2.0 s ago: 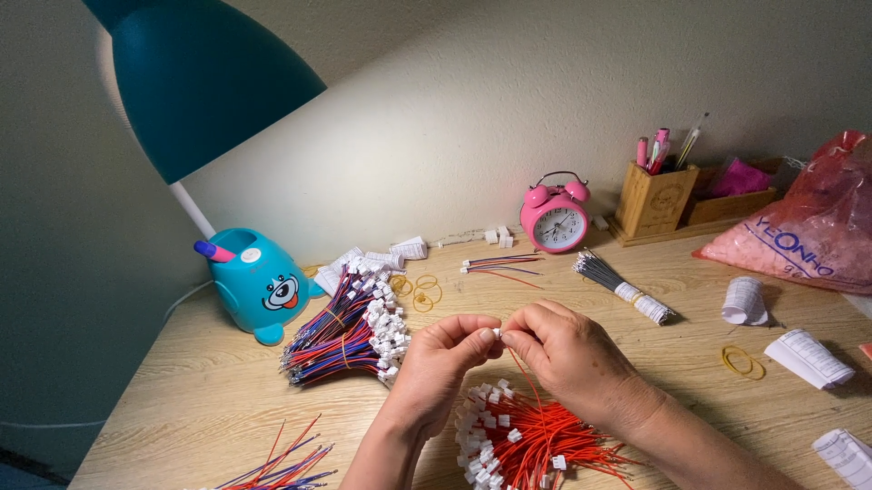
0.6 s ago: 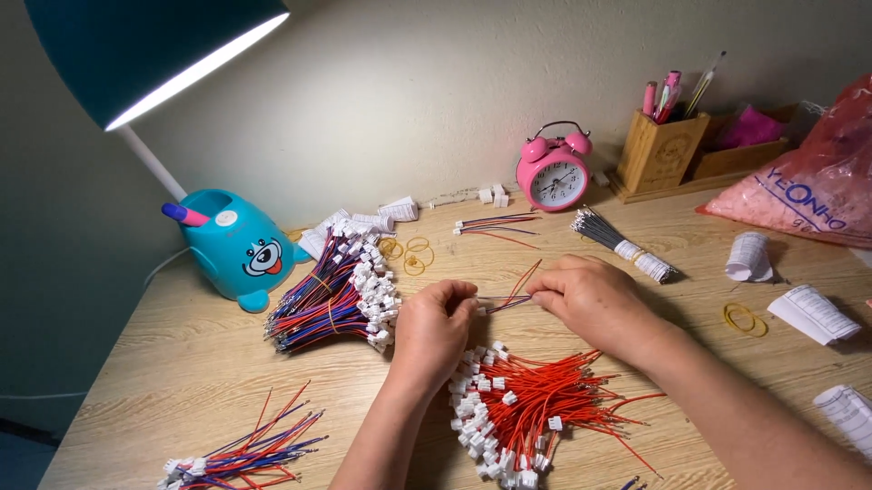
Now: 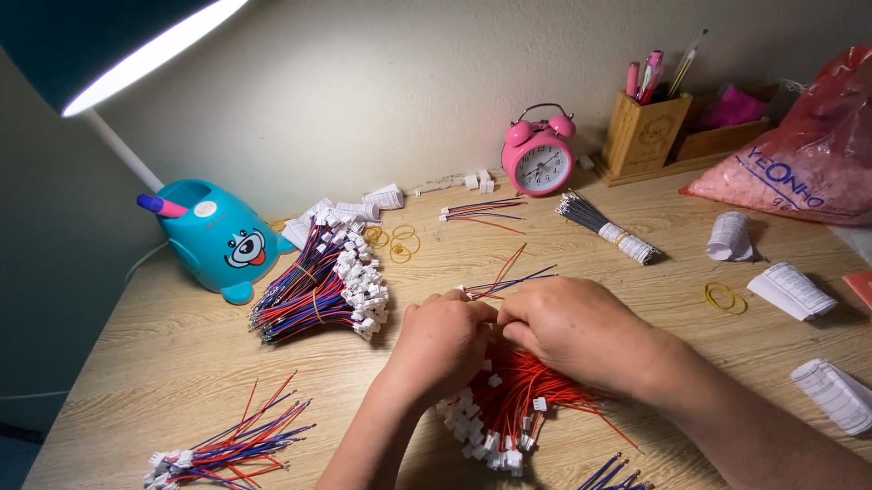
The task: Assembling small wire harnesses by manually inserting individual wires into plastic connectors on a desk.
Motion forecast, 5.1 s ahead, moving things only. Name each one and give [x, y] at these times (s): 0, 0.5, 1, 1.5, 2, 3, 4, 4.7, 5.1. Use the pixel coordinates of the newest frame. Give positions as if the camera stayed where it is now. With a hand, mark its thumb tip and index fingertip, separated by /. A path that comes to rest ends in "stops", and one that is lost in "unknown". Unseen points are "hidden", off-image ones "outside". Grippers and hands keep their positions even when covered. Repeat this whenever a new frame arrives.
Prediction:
small bunch of red wires with white connectors: hidden hidden [507, 310] [491, 315] [432, 255] [490, 267] [481, 267] stops
small bunch of blue wires: hidden hidden hidden hidden hidden outside [492, 263] [502, 246] [521, 229]
left hand: [485, 329]/[488, 331] [469, 339]/[491, 317] [462, 346]/[495, 312] [503, 324]/[505, 319] [419, 258]/[419, 245] [477, 267]/[474, 259] [478, 266]/[481, 258] [477, 264]/[480, 272] [471, 266]/[481, 258]
right hand: [500, 333]/[512, 337] [510, 354]/[529, 357] [533, 319]/[535, 329] [517, 336]/[520, 329] [523, 354]/[531, 350] outside [498, 267]/[512, 281] [491, 257]/[498, 275] [504, 239]/[523, 265]

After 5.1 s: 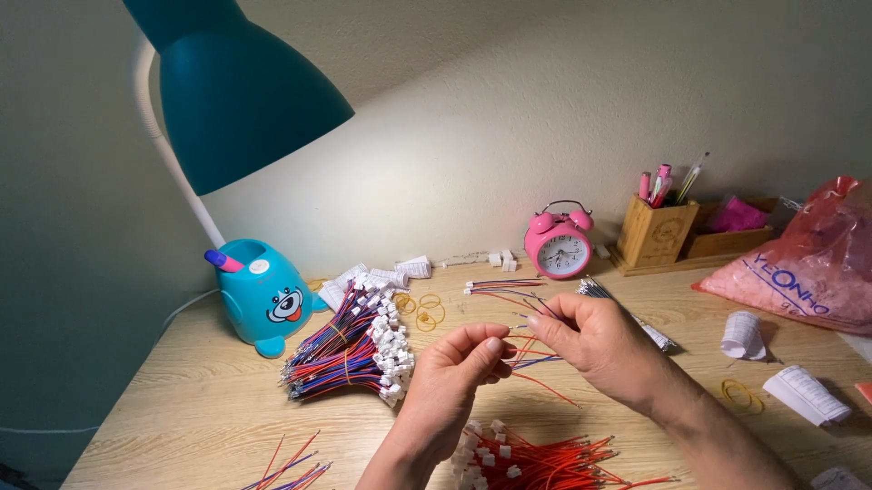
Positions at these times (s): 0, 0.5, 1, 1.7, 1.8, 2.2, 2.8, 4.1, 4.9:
small bunch of red wires with white connectors: [510, 342] [503, 349] [501, 348] [489, 368] [490, 368] [508, 357] [503, 349] stops
small bunch of blue wires: [546, 312] [559, 323] [545, 332] [536, 335] [534, 338] [563, 319] [550, 326] [541, 329] [549, 330]
left hand: [499, 342]/[508, 335] [500, 348]/[500, 341] [497, 343]/[498, 331] [490, 326]/[501, 346] [500, 337]/[495, 352] [508, 346]/[505, 354] [501, 344]/[498, 348] stops
right hand: [530, 319]/[547, 345] [529, 332]/[538, 343] [518, 341]/[534, 357] [521, 352]/[525, 346] [520, 354]/[522, 348] [534, 326]/[566, 348] [527, 335]/[547, 351] [523, 338]/[539, 345] [521, 338]/[538, 358]

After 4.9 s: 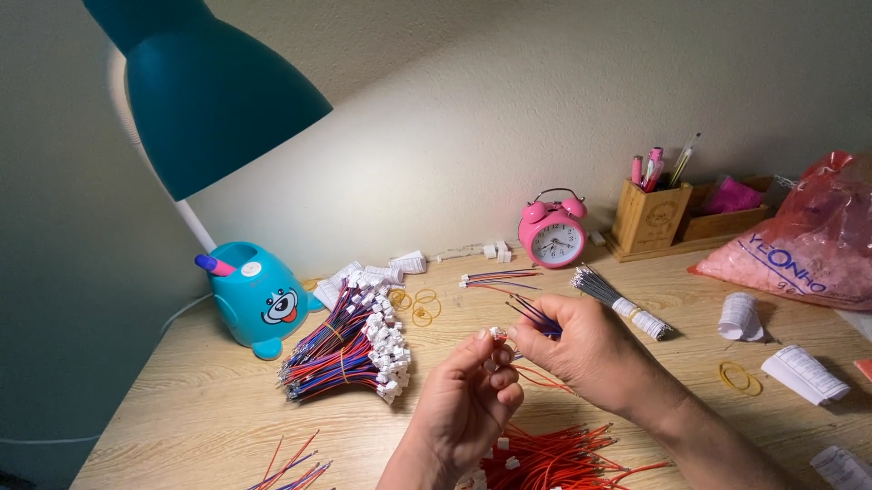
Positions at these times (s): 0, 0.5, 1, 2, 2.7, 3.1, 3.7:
small bunch of red wires with white connectors: [496, 339] [498, 337] [501, 338] [495, 358] [501, 354] [499, 350] [494, 341]
small bunch of blue wires: [542, 320] [543, 320] [544, 320] [530, 329] [520, 336] [529, 330] [547, 319]
left hand: [493, 334]/[494, 341] [493, 333]/[500, 337] [498, 335]/[500, 336] [483, 337]/[483, 345] [490, 329]/[500, 317] [489, 326]/[490, 337] [484, 328]/[486, 326]
right hand: [515, 329]/[533, 348] [518, 331]/[536, 350] [523, 332]/[538, 346] [520, 339]/[527, 353] [507, 346]/[537, 375] [513, 342]/[513, 346] [511, 333]/[522, 345]

